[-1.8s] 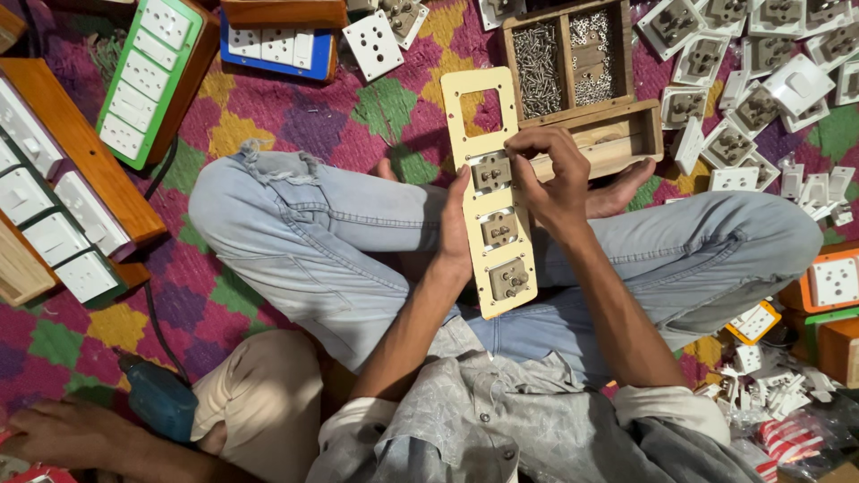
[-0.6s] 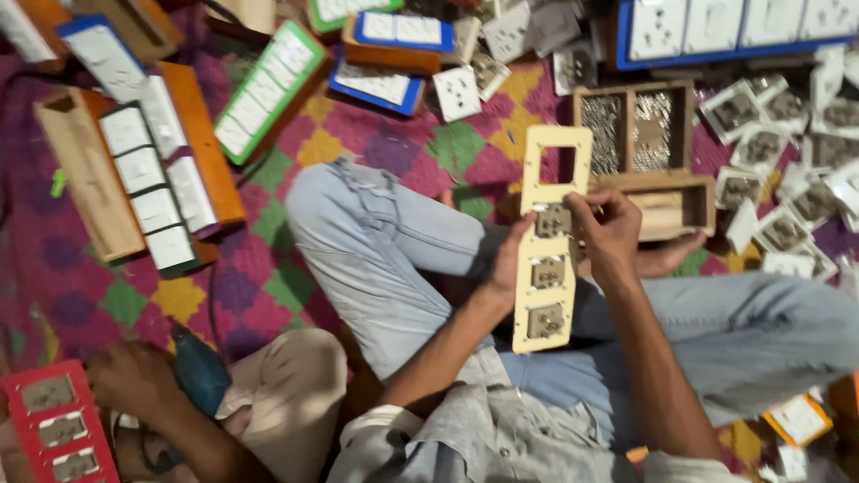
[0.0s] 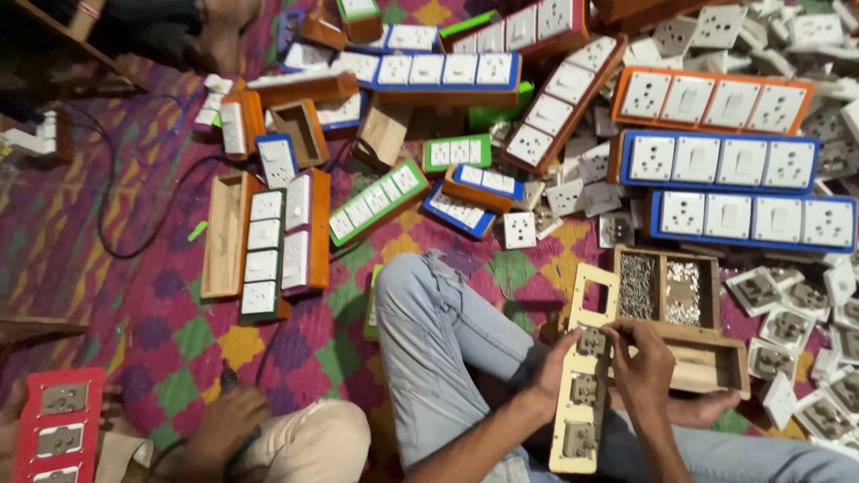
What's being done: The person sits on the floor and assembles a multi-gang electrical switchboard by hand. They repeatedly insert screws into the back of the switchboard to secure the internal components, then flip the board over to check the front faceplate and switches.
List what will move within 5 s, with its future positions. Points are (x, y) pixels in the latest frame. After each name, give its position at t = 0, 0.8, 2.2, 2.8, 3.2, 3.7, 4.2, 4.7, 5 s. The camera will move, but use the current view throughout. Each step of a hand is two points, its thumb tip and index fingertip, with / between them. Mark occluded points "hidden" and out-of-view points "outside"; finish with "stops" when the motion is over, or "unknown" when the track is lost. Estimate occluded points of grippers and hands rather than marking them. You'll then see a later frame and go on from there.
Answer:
light blue switchboard faceplate with cream back: (585, 368) (583, 359) (555, 370) (560, 372) (563, 369) (560, 370) (561, 370) stops
left hand: (576, 329)/(605, 344) (569, 317)/(599, 326) (537, 340)/(579, 357) (543, 342)/(583, 362) (549, 337)/(593, 365) (545, 337)/(582, 356) (544, 337)/(584, 353) (546, 341)/(588, 354) (547, 340)/(590, 356)
right hand: (609, 329)/(614, 324) (603, 330)/(603, 318) (684, 331)/(687, 321) (670, 305)/(677, 293) (657, 294)/(661, 279) (663, 298)/(662, 287) (683, 294)/(684, 293) (599, 344)/(601, 331) (595, 345)/(597, 331)

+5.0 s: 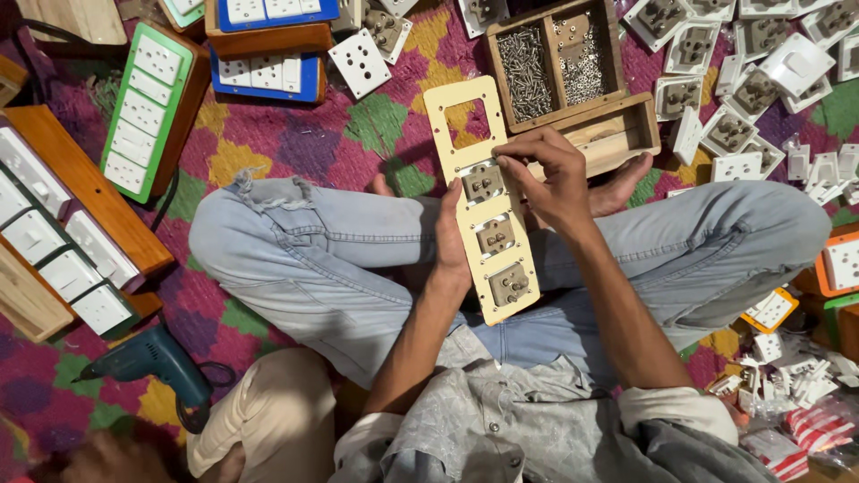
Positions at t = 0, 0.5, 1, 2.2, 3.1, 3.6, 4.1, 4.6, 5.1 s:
light blue switchboard faceplate with cream back: (485, 200) (485, 200) (482, 198) (480, 197) (488, 177) (497, 185) (494, 184) (490, 182) (485, 179)
small metal screw: hidden hidden hidden hidden hidden hidden (540, 85) (522, 187) hidden
left hand: (454, 181)/(502, 176) (451, 180)/(505, 176) (448, 179)/(501, 167) (443, 181)/(494, 172) (496, 184)/(500, 173) (505, 187)/(492, 173) (504, 188)/(485, 169) (502, 187)/(478, 168) (497, 188)/(471, 167)
right hand: (503, 163)/(501, 147) (502, 163)/(503, 148) (505, 171)/(504, 157) (506, 178)/(504, 153) (524, 171)/(513, 161) (532, 97)/(533, 89) (545, 90)/(546, 78) (533, 184)/(531, 181) (520, 183)/(522, 168)

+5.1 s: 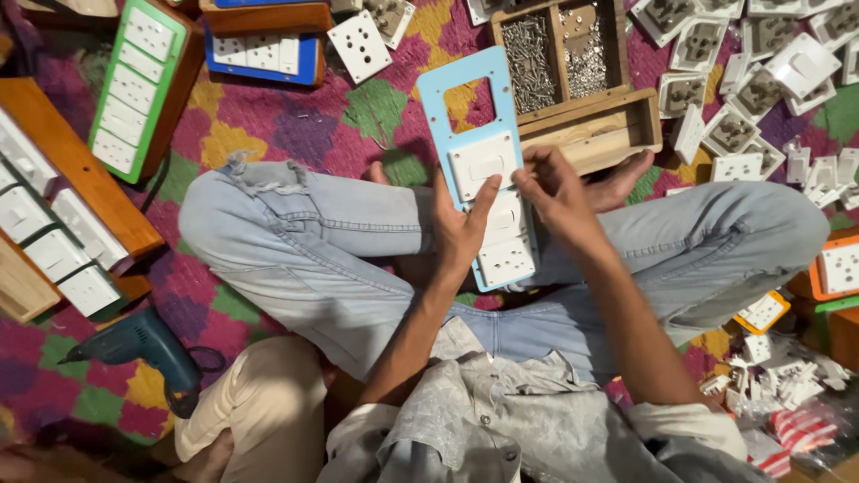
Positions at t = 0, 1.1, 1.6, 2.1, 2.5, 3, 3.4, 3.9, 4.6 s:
light blue switchboard faceplate with cream back: (483, 172) (593, 249) (470, 146) (477, 143) (482, 142) (483, 136) (475, 138) (423, 130) (445, 130)
left hand: (495, 181)/(470, 158) (507, 322)/(508, 227) (445, 167)/(494, 146) (456, 163)/(503, 144) (462, 161)/(505, 146) (463, 165)/(500, 153) (458, 162)/(508, 150) (440, 178)/(445, 153) (457, 175)/(462, 149)
right hand: (519, 176)/(521, 162) (598, 184)/(585, 171) (582, 81)/(585, 78) (591, 75)/(597, 68) (560, 112)/(566, 105) (519, 148)/(519, 138) (551, 123)/(552, 112) (534, 136)/(532, 123) (516, 121)/(519, 113)

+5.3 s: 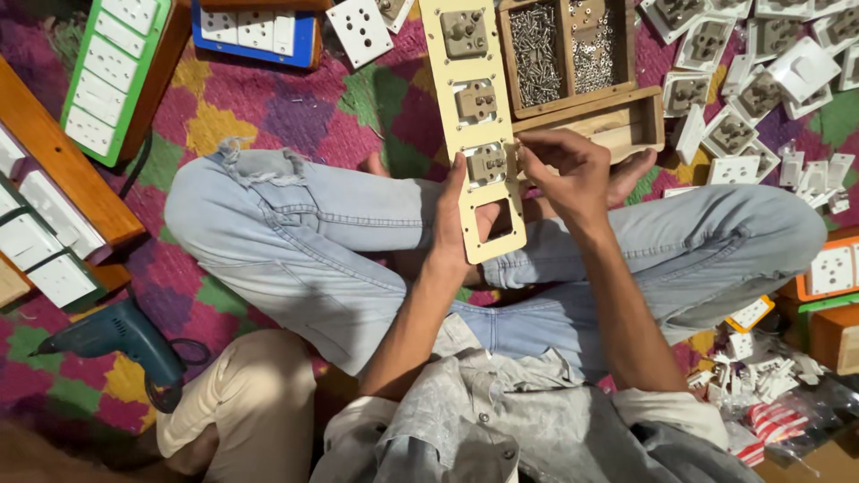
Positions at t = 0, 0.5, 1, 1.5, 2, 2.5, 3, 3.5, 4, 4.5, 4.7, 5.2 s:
light blue switchboard faceplate with cream back: (478, 129) (482, 126) (482, 126) (481, 126) (473, 127) (475, 127) (476, 127) (537, 102) (492, 142) (436, 140) (459, 205) (453, 215)
left hand: (457, 159)/(490, 143) (462, 159)/(489, 145) (465, 162)/(490, 147) (458, 161)/(486, 149) (451, 158)/(482, 144) (449, 158)/(482, 147) (452, 159)/(484, 149) (483, 210)/(474, 124) (513, 196)/(517, 189) (500, 191)/(485, 172) (525, 253)/(511, 219) (492, 225)/(490, 204)
right hand: (523, 153)/(522, 137) (522, 143)/(523, 133) (516, 148)/(517, 134) (512, 149)/(512, 131) (512, 161)/(515, 133) (509, 160)/(515, 143) (511, 159)/(517, 141) (537, 150)/(545, 111) (613, 146)/(543, 140) (536, 172)/(538, 159) (556, 155)/(561, 177) (453, 1)/outside

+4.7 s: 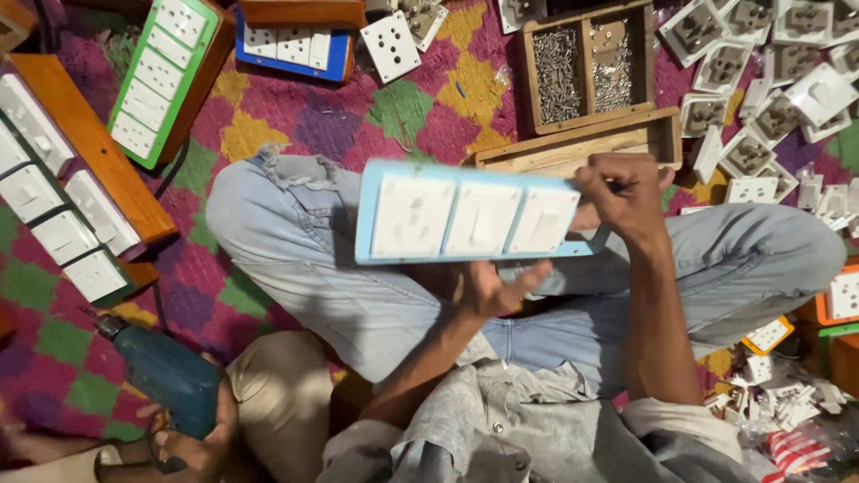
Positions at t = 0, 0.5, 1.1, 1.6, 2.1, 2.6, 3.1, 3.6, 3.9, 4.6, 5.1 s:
light blue switchboard faceplate with cream back: (476, 217) (469, 227) (478, 235) (461, 232) (457, 224) (457, 163) (471, 183) (465, 194) (456, 192) (444, 188) (437, 172)
white socket module: hidden outside (541, 64) (556, 195) (568, 213) (528, 216) (552, 242) (555, 251) (550, 242) (531, 233) (529, 234)
left hand: (541, 266)/(528, 232) (508, 238)/(506, 217) (528, 254)/(523, 235) (509, 251)/(496, 220) (508, 244)/(514, 234) (520, 208)/(496, 176) (543, 241)/(528, 210) (547, 254)/(533, 224) (543, 246)/(527, 220) (529, 232)/(511, 206) (517, 230)/(497, 199)
right hand: (573, 172)/(578, 193) (478, 24)/(483, 1) (549, 80)/(551, 48) (556, 184)/(553, 153) (556, 209)/(556, 165) (545, 186)/(550, 181) (565, 113)/(555, 102) unknown

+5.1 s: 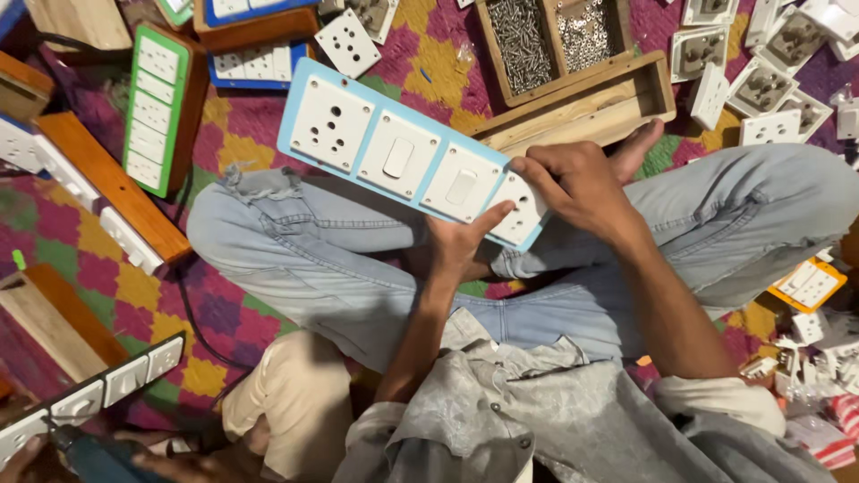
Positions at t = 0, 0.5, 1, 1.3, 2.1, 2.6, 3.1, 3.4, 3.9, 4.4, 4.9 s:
light blue switchboard faceplate with cream back: (419, 161) (438, 168) (466, 262) (456, 201) (481, 191) (495, 191) (487, 192) stops
white socket module: (518, 211) (531, 219) (564, 266) (450, 119) (468, 119) (490, 118) (480, 122) stops
small metal nut: hidden hidden hidden hidden hidden (536, 94) (507, 136) stops
left hand: (508, 207)/(486, 178) (504, 290)/(512, 242) (484, 311)/(549, 231) (441, 246)/(464, 138) (461, 205)/(503, 144) (477, 205)/(512, 143) (472, 210)/(510, 184) (472, 209)/(509, 179) (472, 209)/(508, 166) (470, 209)/(504, 176) (472, 209)/(505, 176)
right hand: (520, 162)/(536, 174) (536, 166)/(537, 188) (562, 195)/(565, 215) (712, 24)/(657, 67) (606, 47)/(610, 43) (542, 104)/(546, 86) (517, 146)/(517, 127) stops

